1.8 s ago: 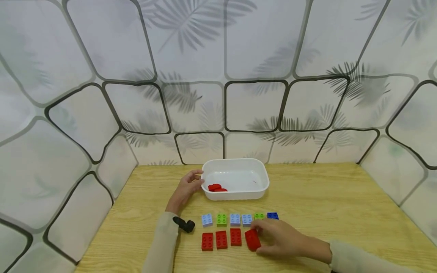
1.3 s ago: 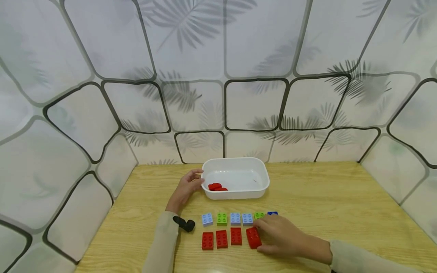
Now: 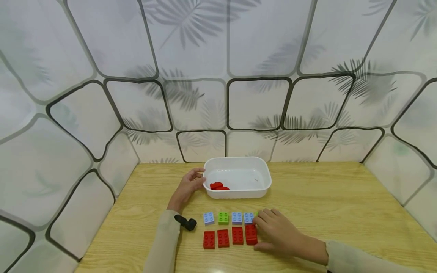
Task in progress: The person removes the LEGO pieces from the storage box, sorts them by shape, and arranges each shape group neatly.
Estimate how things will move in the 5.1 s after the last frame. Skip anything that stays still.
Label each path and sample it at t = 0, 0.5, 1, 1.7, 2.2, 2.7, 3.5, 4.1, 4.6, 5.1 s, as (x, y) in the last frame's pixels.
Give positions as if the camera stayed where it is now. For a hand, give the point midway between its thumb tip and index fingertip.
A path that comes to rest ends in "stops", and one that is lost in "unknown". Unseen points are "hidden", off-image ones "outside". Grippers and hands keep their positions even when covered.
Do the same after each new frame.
red LEGO brick: (216, 185) (216, 185) (216, 185) (216, 185) (216, 185) (216, 185) (216, 187) (216, 187) (217, 185) (224, 180)
right hand: (252, 235) (251, 235) (244, 217) (227, 184) (218, 180) (215, 182) (215, 186) (217, 187) (218, 184) (222, 181)

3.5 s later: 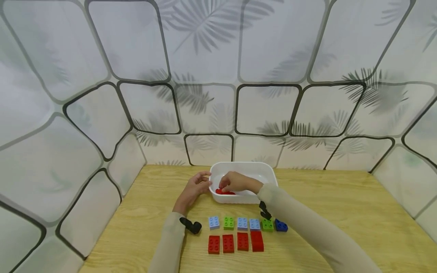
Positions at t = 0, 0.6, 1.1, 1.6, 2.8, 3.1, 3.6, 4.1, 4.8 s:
red LEGO brick: (222, 190) (222, 191) (223, 189) (230, 184) (268, 219) (274, 232) (276, 244) (273, 243) (271, 241)
right hand: (221, 190) (223, 190) (224, 188) (228, 185) (264, 220) (269, 233) (271, 246) (269, 246) (267, 244)

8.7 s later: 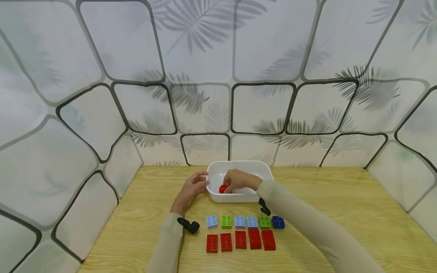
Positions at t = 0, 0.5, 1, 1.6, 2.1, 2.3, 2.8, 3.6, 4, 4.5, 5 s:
red LEGO brick: (225, 189) (227, 184) (230, 179) (241, 181) (253, 192) (261, 197) (278, 215) (286, 235) (286, 237) (284, 238) (282, 236)
right hand: (225, 190) (227, 186) (229, 181) (239, 184) (251, 194) (258, 200) (276, 216) (284, 238) (284, 240) stops

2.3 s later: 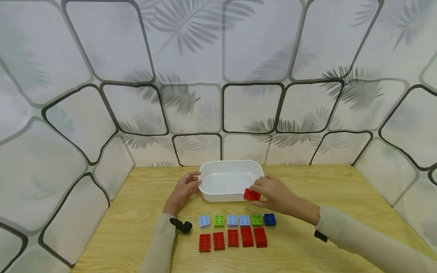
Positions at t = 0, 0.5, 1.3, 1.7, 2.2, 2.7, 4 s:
red LEGO brick: (252, 195) (269, 212) (277, 232) (277, 233) (275, 235) (274, 233) (275, 236)
right hand: (249, 198) (267, 214) (275, 235) (275, 237) (276, 239) (275, 239) (269, 228)

